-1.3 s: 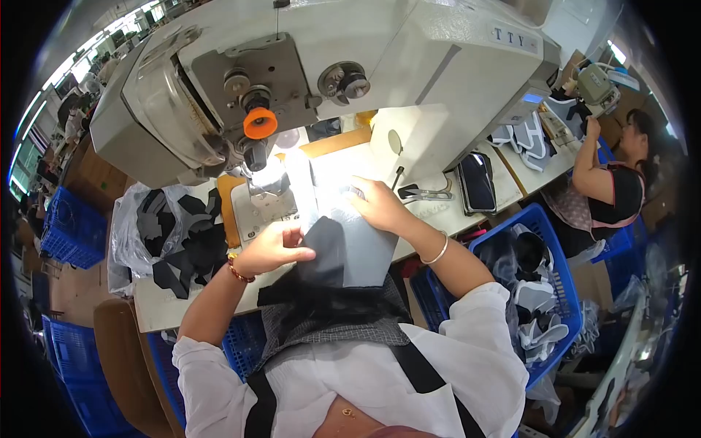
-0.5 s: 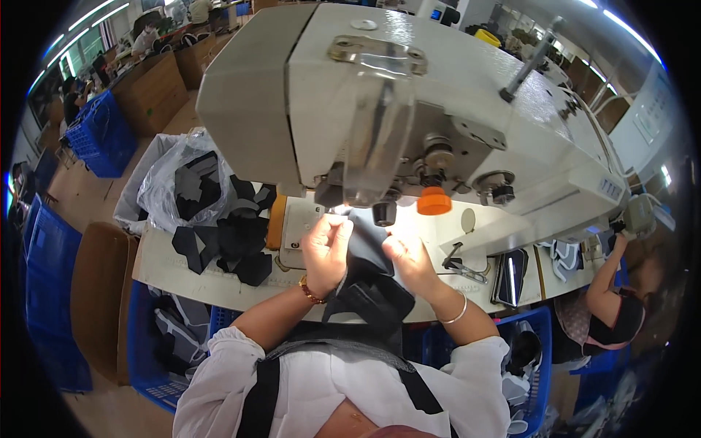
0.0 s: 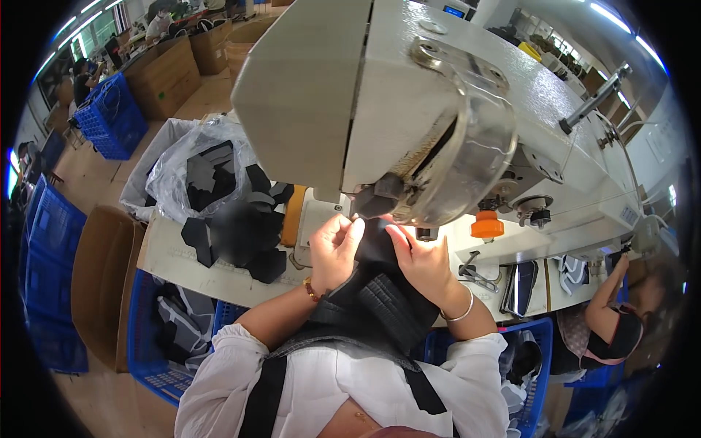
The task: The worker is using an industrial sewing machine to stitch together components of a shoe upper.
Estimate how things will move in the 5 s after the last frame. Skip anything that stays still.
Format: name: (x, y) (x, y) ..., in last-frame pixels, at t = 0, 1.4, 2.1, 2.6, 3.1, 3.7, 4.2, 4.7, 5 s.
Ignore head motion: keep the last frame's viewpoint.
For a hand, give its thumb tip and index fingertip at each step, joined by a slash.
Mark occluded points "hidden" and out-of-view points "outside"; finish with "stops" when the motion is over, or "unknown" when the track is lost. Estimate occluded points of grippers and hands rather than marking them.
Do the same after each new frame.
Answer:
black and grey shoe upper: (378, 285) (374, 277) (385, 285) (382, 284) (384, 293) (382, 297) (384, 305) (383, 303) (384, 291)
black fabric overlay strip: hidden (278, 215) (366, 261) (356, 258) (348, 272) (342, 266) stops
left hand: (358, 220)/(353, 239) (253, 200)/(276, 195) (344, 240)/(362, 234) (341, 227)/(343, 217) (343, 246)/(353, 241) (336, 233)/(345, 225) (332, 232)/(330, 225) (329, 234)/(341, 217) (331, 225)/(334, 226)
right hand: (393, 232)/(390, 220) (392, 238)/(385, 224) (389, 231)/(386, 222) (385, 236)/(385, 224) (385, 257)/(385, 250) (382, 260)/(378, 251) (387, 257)/(387, 254) (389, 257)/(382, 247) (390, 251)/(384, 238)

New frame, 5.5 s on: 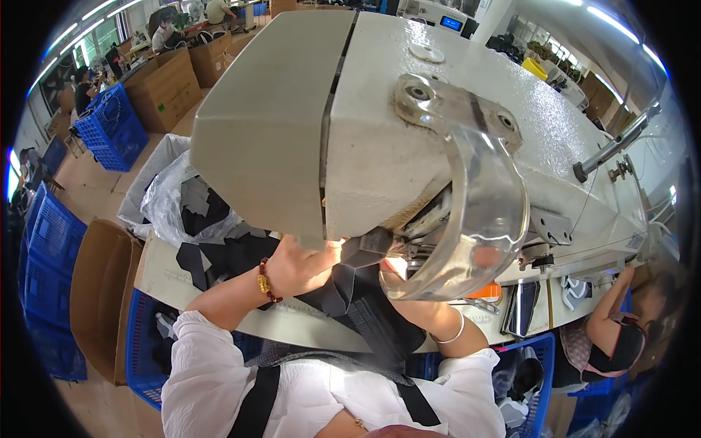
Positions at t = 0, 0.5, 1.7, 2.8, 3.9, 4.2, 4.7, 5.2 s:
black and grey shoe upper: (375, 312) (382, 301) (375, 298) (382, 315) (376, 330) (378, 332) (368, 335) (362, 295)
black fabric overlay strip: (337, 289) (333, 280) (333, 295) (338, 308) (321, 320) (324, 320) (326, 310) (321, 296)
left hand: (328, 253)/(335, 253) (332, 268)/(332, 254) (347, 290)/(338, 292) (351, 297)/(354, 289) (336, 307)/(340, 302) (343, 303)/(335, 300) (344, 271)/(334, 263) (310, 245)/(316, 234)
right hand: (384, 279)/(381, 262) (390, 266)/(389, 253) (371, 281)/(390, 259) (390, 278)/(388, 274) (382, 277)/(386, 271) (386, 286)/(386, 282) (391, 261)/(380, 244) (410, 267)/(399, 250)

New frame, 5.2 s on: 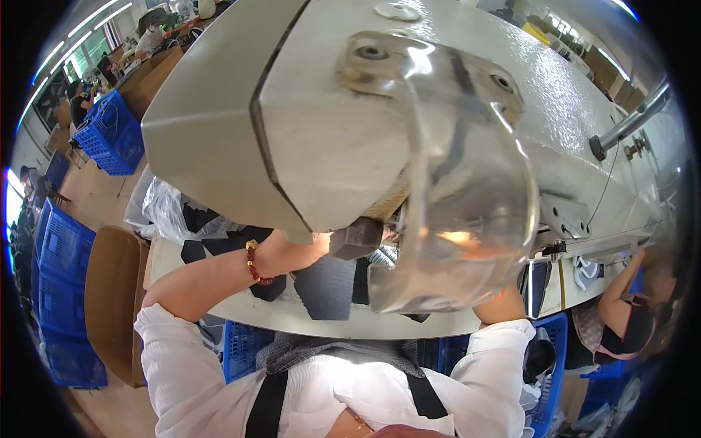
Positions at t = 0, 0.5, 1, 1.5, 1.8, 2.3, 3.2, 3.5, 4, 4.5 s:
black and grey shoe upper: (367, 283) (369, 283) (390, 290) (398, 272) (401, 254) (357, 270) (350, 278) (351, 277) (356, 276) (362, 278)
black fabric overlay strip: (326, 285) (327, 280) (333, 274) (330, 263) (339, 257) (326, 246) (325, 254) (322, 248) (325, 251) (339, 270)
left hand: (312, 233)/(318, 221) (335, 233)/(343, 224) (340, 228)/(352, 214) (351, 221)/(350, 200) (355, 223)/(340, 199) (314, 252)/(347, 236) (326, 260)/(333, 241) (319, 250)/(338, 237) (324, 253)/(336, 234) (316, 265)/(335, 248)
right hand: (415, 251)/(402, 234) (415, 242)/(401, 227) (410, 207)/(396, 193) (413, 202)/(404, 188) (446, 191)/(439, 179) (378, 267)/(373, 231) (379, 266)/(366, 240) (387, 274)/(365, 244) (402, 273)/(368, 237) (397, 262)/(401, 262)

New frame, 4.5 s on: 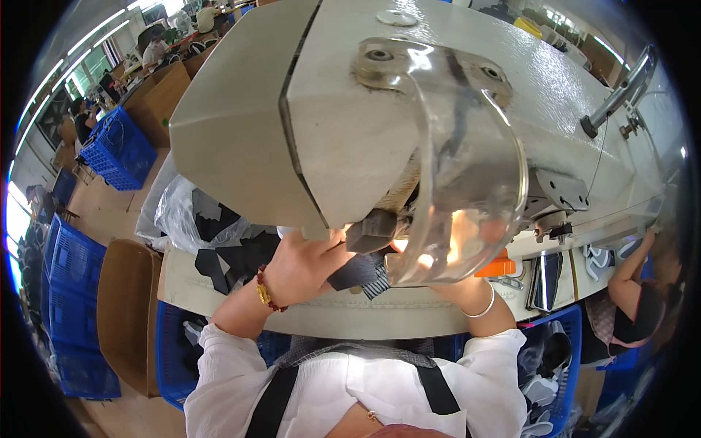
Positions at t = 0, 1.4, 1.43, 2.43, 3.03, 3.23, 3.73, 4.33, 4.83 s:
black and grey shoe upper: (376, 278) (376, 262) (377, 263) (369, 242) (374, 259) (375, 260) (369, 257) (372, 258) hidden
black fabric overlay strip: (353, 272) (361, 266) (362, 266) (325, 237) (361, 256) (364, 260) hidden hidden hidden
left hand: (330, 268)/(348, 250) (336, 268)/(350, 259) (335, 267)/(349, 259) (330, 233)/(331, 225) (345, 259)/(355, 250) (345, 256)/(353, 251) (348, 254)/(347, 248) (340, 261)/(349, 259) (337, 259)/(346, 259)
right hand: (410, 261)/(414, 260) (417, 263)/(404, 229) (411, 265)/(401, 233) (372, 266)/(379, 249) (381, 267)/(378, 242) (379, 267)/(377, 242) (378, 264)/(379, 251) (383, 261)/(384, 251) (395, 250)/(390, 240)

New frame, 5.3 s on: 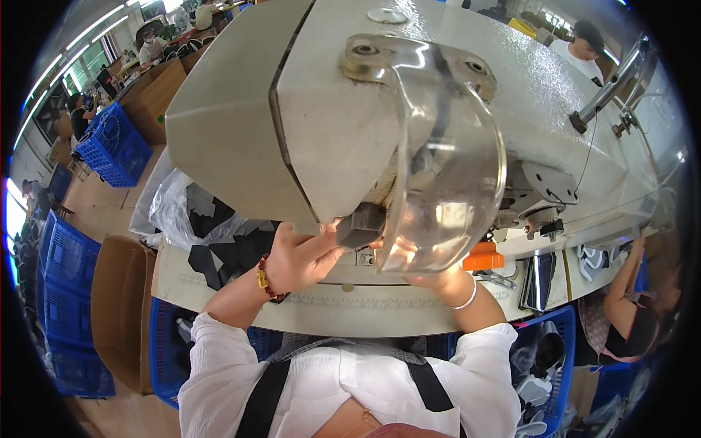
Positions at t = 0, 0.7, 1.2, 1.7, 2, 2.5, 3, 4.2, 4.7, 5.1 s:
black and grey shoe upper: hidden hidden hidden hidden hidden (381, 239) (362, 237) (356, 254) (362, 260) (368, 254)
black fabric overlay strip: hidden hidden hidden hidden hidden hidden (340, 238) (334, 238) (343, 251) (346, 249)
left hand: (335, 250)/(334, 241) (336, 250)/(335, 232) (345, 254)/(348, 247) (341, 247)/(345, 240) (346, 252)/(349, 244) (349, 241)/(352, 237) (347, 251)/(346, 230) (346, 247)/(344, 220) (336, 246)/(347, 232) (330, 243)/(347, 234)
right hand: (391, 254)/(389, 257) (387, 265)/(388, 261) (399, 228)/(369, 231) (389, 240)/(367, 227) (503, 299)/(508, 286) (655, 205)/(657, 202) (380, 248)/(367, 236) (385, 247)/(373, 230) (394, 249)/(372, 235) (401, 239)/(387, 226)

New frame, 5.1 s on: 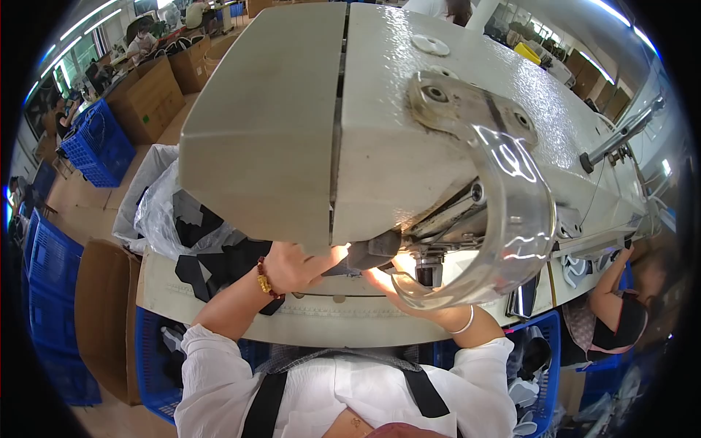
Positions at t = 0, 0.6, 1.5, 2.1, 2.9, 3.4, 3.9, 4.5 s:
black and grey shoe upper: (363, 267) (374, 259) (375, 244) (351, 207) (333, 232) (374, 244) (331, 208) (338, 212)
metal scissors: (483, 290) (480, 289) (449, 309) (421, 236) (407, 290) (397, 320) (394, 286) (391, 298)
left hand: (324, 256)/(342, 247) (339, 261)/(350, 253) (343, 258)/(349, 249) (320, 224)/(311, 215) (307, 236)/(324, 228) (349, 259)/(355, 257) (362, 253)/(368, 235) (359, 258)/(365, 242)
right hand: (393, 252)/(381, 239) (460, 296)/(463, 292) (446, 305)/(444, 297) (382, 240)/(380, 236) (358, 239)/(374, 221) (391, 295)/(400, 277) (406, 259)/(398, 245) (412, 276)/(399, 262)

